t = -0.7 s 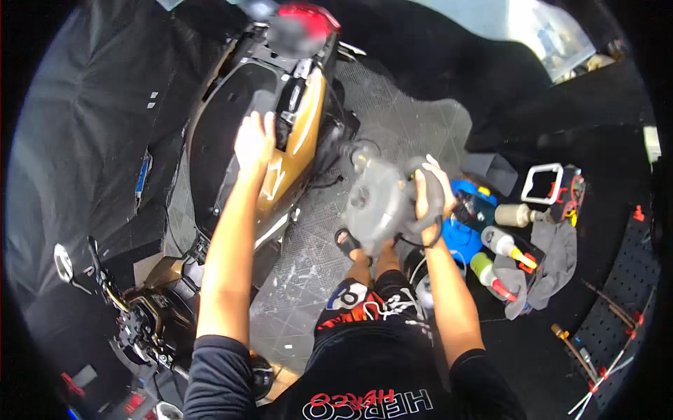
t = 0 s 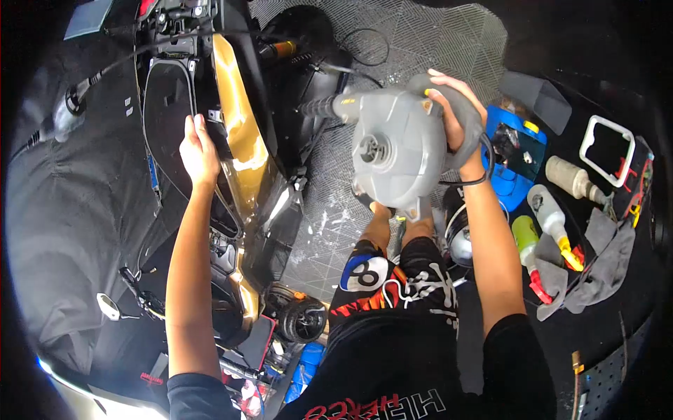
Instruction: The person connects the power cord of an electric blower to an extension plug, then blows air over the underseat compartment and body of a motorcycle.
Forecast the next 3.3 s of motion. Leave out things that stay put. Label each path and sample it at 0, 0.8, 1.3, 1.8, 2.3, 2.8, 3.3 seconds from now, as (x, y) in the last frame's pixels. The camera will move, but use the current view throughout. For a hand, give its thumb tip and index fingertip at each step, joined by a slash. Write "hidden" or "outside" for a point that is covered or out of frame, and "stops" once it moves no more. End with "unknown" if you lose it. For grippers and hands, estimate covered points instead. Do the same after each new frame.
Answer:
gray electric blower: (402, 147) (379, 153) (398, 115) (412, 145) (429, 143) (391, 211) (376, 203)
right hand: (438, 91)/(442, 79) (420, 109)/(426, 95) (448, 82)/(456, 71) (467, 122)/(465, 111) (465, 146)/(472, 135) (422, 194)/(425, 180) (406, 187)/(411, 175)

